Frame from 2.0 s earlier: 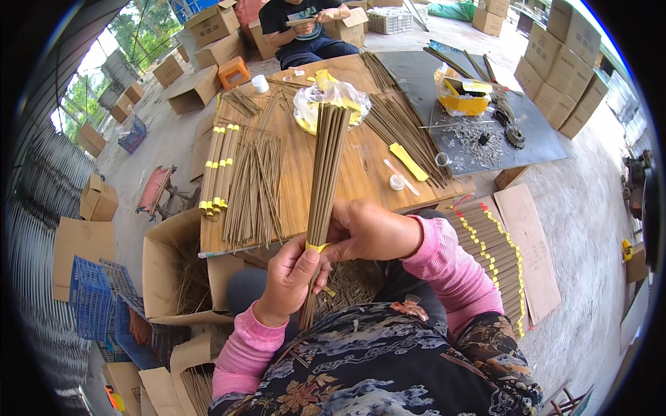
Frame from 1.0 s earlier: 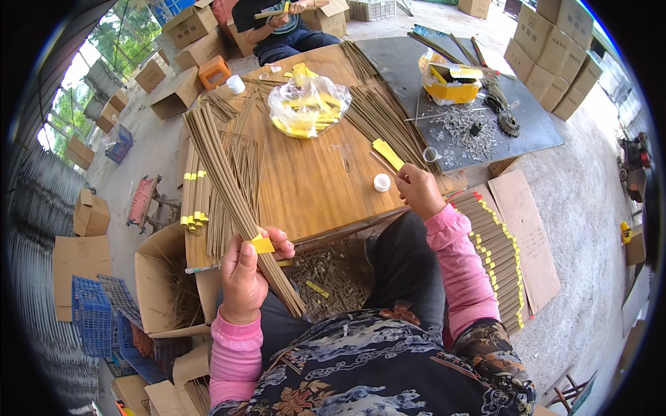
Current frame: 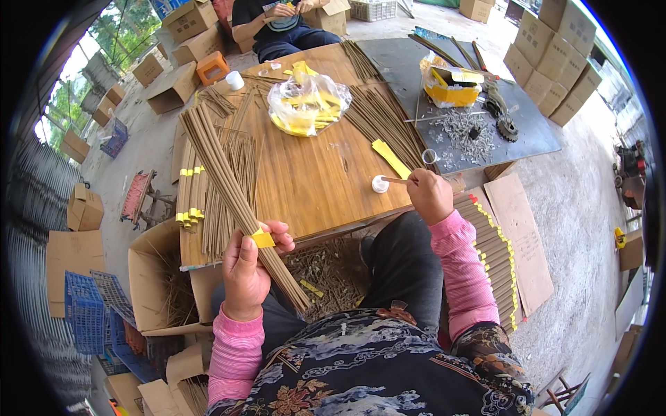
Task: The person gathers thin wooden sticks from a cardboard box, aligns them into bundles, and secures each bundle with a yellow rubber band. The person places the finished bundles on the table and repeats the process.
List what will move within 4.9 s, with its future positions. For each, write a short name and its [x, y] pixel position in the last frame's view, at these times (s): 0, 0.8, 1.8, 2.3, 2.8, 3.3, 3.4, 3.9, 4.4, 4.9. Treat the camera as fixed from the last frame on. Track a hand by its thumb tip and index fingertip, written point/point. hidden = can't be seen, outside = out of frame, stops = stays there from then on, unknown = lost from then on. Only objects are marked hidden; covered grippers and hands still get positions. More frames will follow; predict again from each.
bundle of thin sticks with yellow band: [240, 211] [212, 235] [216, 238] [203, 240] [204, 242] [209, 243] [208, 242] [210, 240] [211, 237] [216, 232]
flat wooden glue spatula: [401, 181] [262, 275] [241, 291] [250, 286] [251, 279] [251, 281] [251, 279] [244, 286] [248, 284] [259, 261]
left hand: [245, 240]/[267, 229] [219, 264]/[245, 244] [225, 272]/[246, 248] [212, 266]/[234, 248] [208, 264]/[231, 247] [212, 264]/[236, 247] [210, 263]/[233, 246] [213, 259]/[234, 242] [214, 256]/[235, 240] [218, 253]/[238, 235]
right hand: [412, 181]/[414, 181] [309, 254]/[307, 257] [296, 265]/[294, 267] [306, 260]/[304, 262] [310, 259]/[306, 253] [307, 268]/[301, 255] [312, 266]/[306, 255] [309, 270]/[304, 260] [313, 269]/[307, 259] [322, 259]/[317, 248]

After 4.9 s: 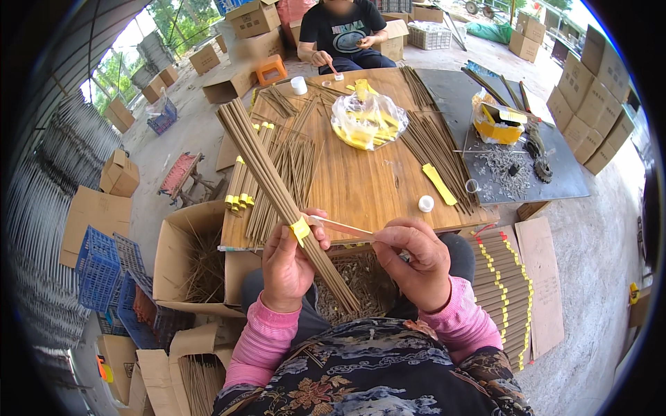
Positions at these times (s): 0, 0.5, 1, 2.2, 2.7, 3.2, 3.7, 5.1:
bundle of thin sticks with yellow band: [287, 209] [290, 205] hidden [308, 220] [310, 230] [306, 229] [304, 229] [267, 223]
flat wooden glue spatula: [347, 228] [402, 202] [425, 200] stops
right hand: [379, 250]/[379, 237] [423, 225]/[427, 214] [429, 208]/[433, 206] [321, 277]/[322, 245] [320, 287]/[322, 257] [329, 272]/[320, 248] [331, 257]/[315, 232] [316, 282]/[325, 266]

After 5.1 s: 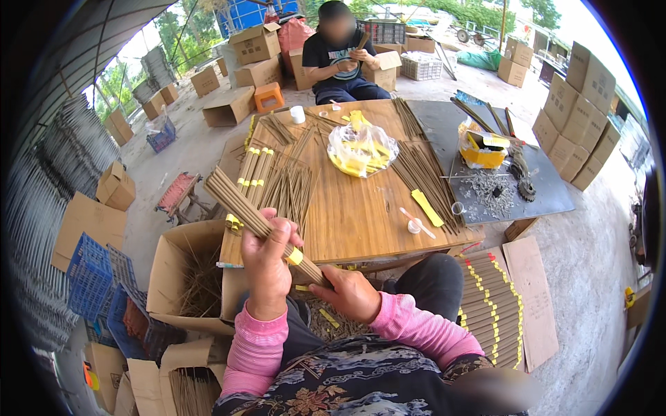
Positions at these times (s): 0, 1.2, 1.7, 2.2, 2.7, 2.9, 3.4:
bundle of thin sticks with yellow band: [273, 236] [308, 259] [311, 261] [312, 261] [317, 261] [310, 257] [328, 255]
left hand: [282, 222]/[274, 212] [275, 197]/[277, 197] [284, 198]/[288, 190] [291, 202]/[295, 195] [327, 239]/[314, 221] [321, 237]/[320, 231] [346, 244]/[318, 206]
right hand: [314, 293]/[323, 279] [304, 281]/[315, 281] [310, 288]/[315, 285] [305, 276]/[311, 270] [310, 275]/[312, 261] [308, 281]/[305, 261] [352, 263]/[356, 228]

